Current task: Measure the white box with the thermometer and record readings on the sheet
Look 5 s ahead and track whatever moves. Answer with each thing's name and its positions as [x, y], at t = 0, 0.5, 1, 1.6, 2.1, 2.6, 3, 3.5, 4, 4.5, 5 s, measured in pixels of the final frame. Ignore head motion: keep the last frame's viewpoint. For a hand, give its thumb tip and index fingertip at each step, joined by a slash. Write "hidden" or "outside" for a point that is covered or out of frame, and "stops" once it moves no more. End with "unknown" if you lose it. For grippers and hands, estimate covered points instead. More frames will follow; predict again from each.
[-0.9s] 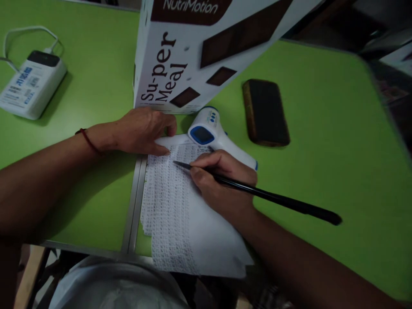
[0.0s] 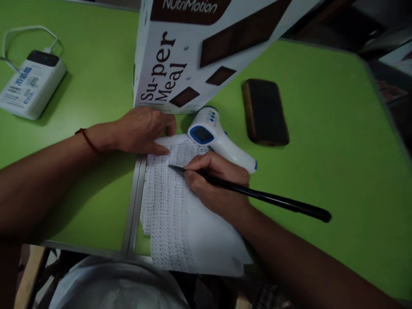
black pen: [237, 188] [240, 187] [242, 187] [196, 189] [198, 184] stops
white and blue infrared thermometer: [218, 138] [218, 138] [218, 138] [218, 138] [212, 131] [233, 128] [276, 121] [282, 121] [280, 123] [277, 123] [272, 124]
white NutriMotion Su-per Meal box: [200, 45] [200, 45] [200, 45] [200, 45] [197, 33] [217, 57] [217, 56] [220, 53] [219, 54] [219, 54] [222, 50]
left hand: [162, 150]/[167, 139] [161, 150]/[167, 139] [161, 149]/[166, 140] [176, 137]/[179, 127] [165, 97]/[148, 40] [180, 102]/[157, 73] [181, 107]/[162, 72] [186, 107]/[169, 73] [182, 108]/[168, 69] [183, 107]/[166, 72] [182, 107]/[165, 64]
right hand: [186, 171]/[188, 176] [189, 170]/[189, 175] [191, 169]/[192, 175] [194, 162]/[176, 164] [207, 146]/[217, 129] unknown

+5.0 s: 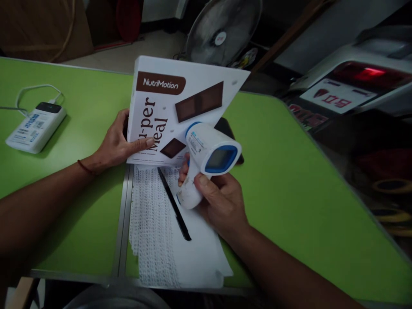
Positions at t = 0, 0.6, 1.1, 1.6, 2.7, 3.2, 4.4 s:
black pen: [173, 203] [173, 203] [180, 202] [214, 199] [199, 189] [201, 189] [203, 188]
white and blue infrared thermometer: [205, 160] [190, 162] stops
white NutriMotion Su-per Meal box: [178, 108] [169, 97] [171, 103] stops
left hand: [155, 145]/[143, 115] [149, 138]/[122, 94] [155, 174]/[153, 165] [149, 169]/[152, 163] [150, 171]/[155, 162] [151, 171]/[154, 163] [148, 174]/[151, 167]
right hand: [192, 174]/[185, 172] [182, 171]/[192, 160] [173, 191]/[161, 179] [191, 176]/[176, 179] [166, 180]/[168, 184] [169, 180]/[170, 184] [170, 184]/[172, 189]

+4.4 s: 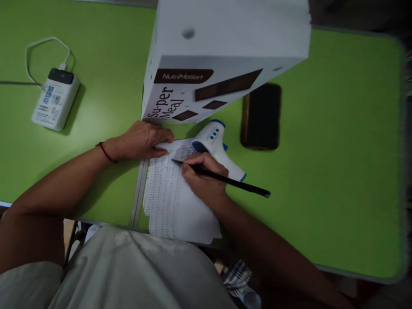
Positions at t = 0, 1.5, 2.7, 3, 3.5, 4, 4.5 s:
black pen: [218, 176] [218, 182] [221, 183] stops

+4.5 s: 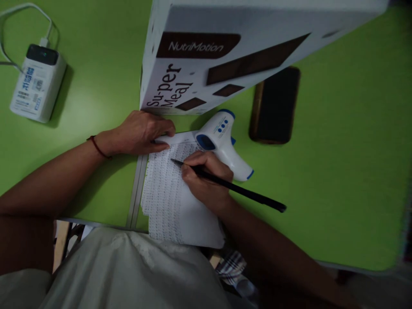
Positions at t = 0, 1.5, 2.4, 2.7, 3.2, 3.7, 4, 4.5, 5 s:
black pen: [224, 183] [222, 184] [225, 185] [229, 184] [228, 185] [184, 192] [176, 186] stops
white and blue infrared thermometer: [223, 142] [223, 142] [223, 142] [223, 142] [223, 142] [223, 142] [214, 137] [302, 156] [250, 144]
white NutriMotion Su-per Meal box: [219, 52] [219, 52] [219, 52] [219, 52] [219, 52] [219, 52] [213, 39] [207, 72] [208, 84]
left hand: [164, 145]/[168, 137] [165, 145]/[167, 137] [164, 145]/[168, 137] [163, 145]/[168, 137] [165, 145]/[167, 137] [168, 147]/[182, 137] [163, 98]/[119, 12] [166, 113]/[149, 81] [168, 116]/[153, 88]
right hand: [182, 166]/[186, 173] [181, 168]/[183, 174] [184, 167]/[187, 174] [184, 167]/[190, 173] [184, 168]/[190, 175] [176, 172]/[161, 170] [202, 149]/[220, 125] [232, 169]/[245, 146] [220, 162]/[211, 158]

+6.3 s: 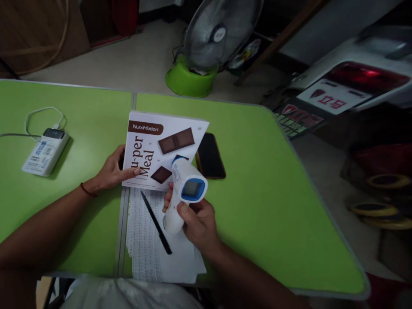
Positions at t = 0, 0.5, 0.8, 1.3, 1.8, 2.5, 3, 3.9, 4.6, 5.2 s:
black pen: [155, 221] [155, 221] [155, 221] [155, 221] [173, 214] [185, 211] [182, 212] [184, 212] stops
white and blue infrared thermometer: [184, 189] [181, 191] [172, 176] [179, 181] stops
white NutriMotion Su-per Meal box: [161, 151] [161, 149] [152, 131] [161, 129] stops
left hand: [141, 172]/[135, 152] [140, 172]/[133, 149] [134, 161]/[123, 135] [137, 169]/[133, 164] [145, 188]/[143, 181] [145, 191]/[141, 182] stops
right hand: [174, 202]/[169, 203] [169, 202]/[169, 201] [167, 187]/[173, 174] [152, 216]/[153, 210] [158, 209]/[160, 196] [160, 199]/[158, 202] [157, 200]/[155, 202] [159, 201]/[157, 203] stops

